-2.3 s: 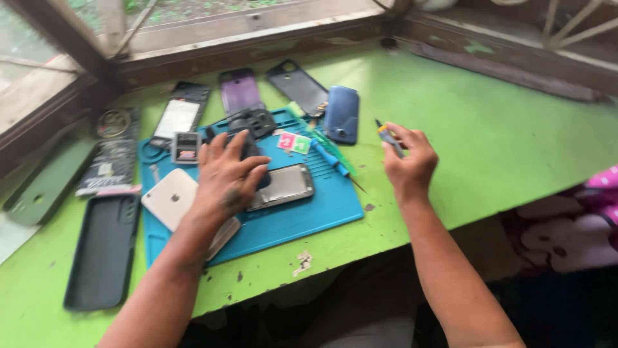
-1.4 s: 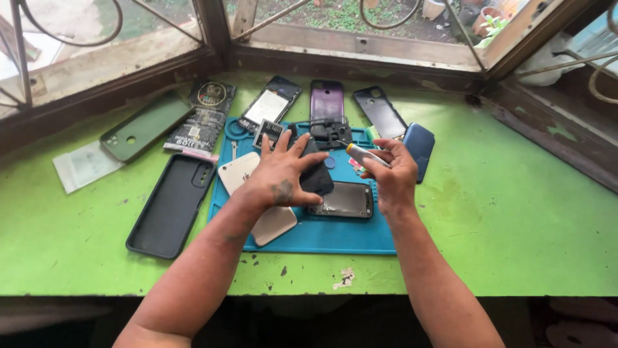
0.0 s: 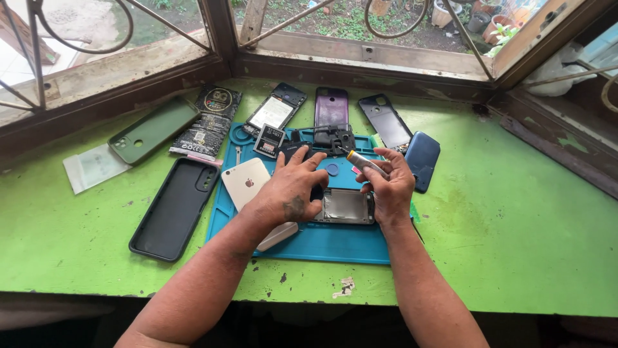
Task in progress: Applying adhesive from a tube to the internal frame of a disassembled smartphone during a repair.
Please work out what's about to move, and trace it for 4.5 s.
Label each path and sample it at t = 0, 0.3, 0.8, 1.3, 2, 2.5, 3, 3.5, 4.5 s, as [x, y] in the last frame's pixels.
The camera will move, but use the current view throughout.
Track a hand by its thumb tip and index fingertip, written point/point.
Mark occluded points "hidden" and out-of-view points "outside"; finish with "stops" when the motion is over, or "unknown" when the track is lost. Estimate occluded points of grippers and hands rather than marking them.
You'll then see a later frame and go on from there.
silver adhesive tube with yellow collar: [367, 165] [369, 164] [377, 162] [383, 158] [363, 177] [365, 173] [373, 173] [376, 172] [357, 183]
left hand: [315, 203]/[324, 189] [313, 204]/[314, 197] [319, 233]/[322, 187] [329, 231]/[333, 191] [337, 184]/[335, 177] [337, 181]/[328, 183] [334, 180]/[335, 182] [328, 180]/[331, 180] [319, 226]/[318, 184]
right hand: [366, 167]/[376, 151] [367, 167]/[373, 157] [374, 166]/[381, 155] [381, 164]/[390, 153] [363, 175]/[363, 169] [362, 173]/[359, 162] [365, 170]/[359, 165] [369, 166]/[364, 162] [349, 182]/[347, 175]

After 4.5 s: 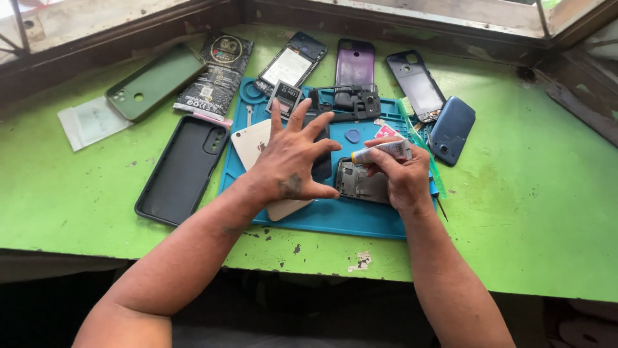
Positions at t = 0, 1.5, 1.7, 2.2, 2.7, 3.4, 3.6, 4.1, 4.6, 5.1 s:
right hand: [371, 150]/[370, 142] [365, 155]/[365, 148] [365, 154]/[366, 145] [362, 155]/[362, 148] stops

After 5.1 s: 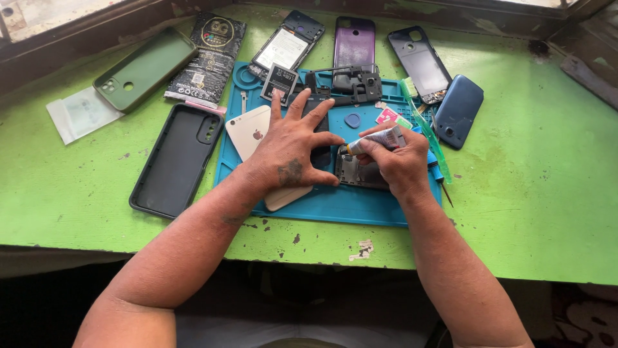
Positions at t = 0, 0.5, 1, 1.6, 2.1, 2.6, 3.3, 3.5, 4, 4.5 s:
silver adhesive tube with yellow collar: [376, 141] [374, 143] [375, 141] [373, 144] [373, 150] [373, 150] [372, 153] stops
right hand: [363, 141]/[361, 134] [362, 143]/[360, 138] [363, 140]/[361, 134] [362, 144]/[359, 139] [360, 150]/[357, 145] [362, 149]/[358, 144] [359, 153]/[355, 147] stops

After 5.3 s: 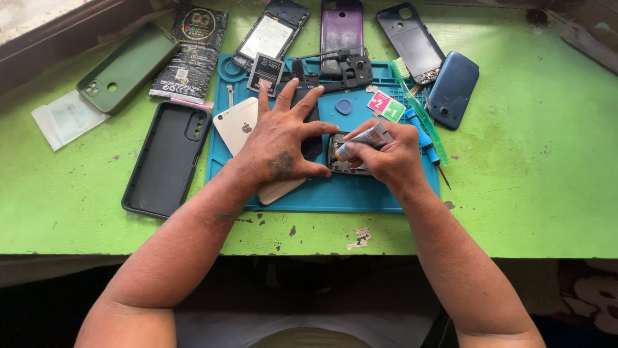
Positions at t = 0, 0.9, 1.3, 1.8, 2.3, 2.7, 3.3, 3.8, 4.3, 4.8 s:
silver adhesive tube with yellow collar: [363, 142] [369, 154] [368, 153] [368, 154] [367, 155] [369, 157] [373, 158] stops
right hand: [350, 143]/[347, 137] [355, 152]/[352, 147] [355, 153]/[351, 148] [354, 154]/[350, 149] [354, 155]/[350, 150] [355, 156]/[352, 151] [359, 157]/[356, 152] [363, 158]/[360, 154] stops

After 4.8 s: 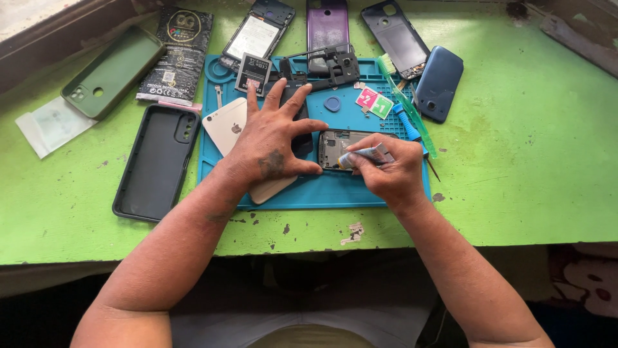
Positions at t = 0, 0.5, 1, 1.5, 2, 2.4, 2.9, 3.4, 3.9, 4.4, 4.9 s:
silver adhesive tube with yellow collar: [366, 156] [361, 155] [363, 156] [370, 157] [373, 157] [373, 156] [375, 156] [378, 156] [384, 157] stops
right hand: [353, 152]/[350, 149] [349, 153]/[345, 149] [350, 153]/[346, 149] [357, 155]/[355, 151] [361, 155]/[359, 151] [361, 153]/[358, 150] [362, 154]/[360, 150] [366, 153]/[363, 149] [372, 152]/[369, 150] stops

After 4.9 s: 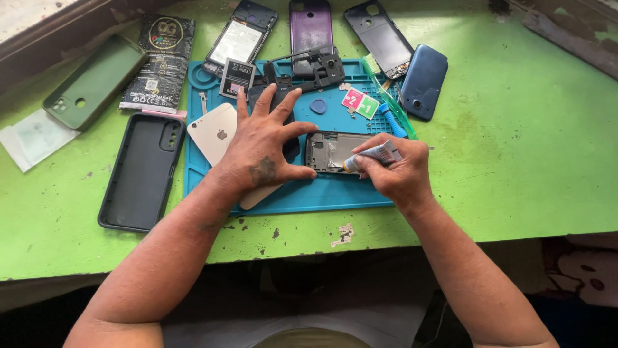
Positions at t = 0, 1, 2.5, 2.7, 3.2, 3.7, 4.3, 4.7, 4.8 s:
silver adhesive tube with yellow collar: [372, 157] [376, 156] [402, 155] [406, 156] [413, 156] [416, 156] [423, 154] [423, 153] [427, 146]
right hand: [358, 156]/[357, 152] [363, 154]/[361, 151] [390, 154]/[387, 150] [393, 154]/[390, 149] [400, 155]/[398, 150] [404, 155]/[402, 150] [410, 152]/[408, 146] [411, 150]/[408, 144] [412, 145]/[410, 138]

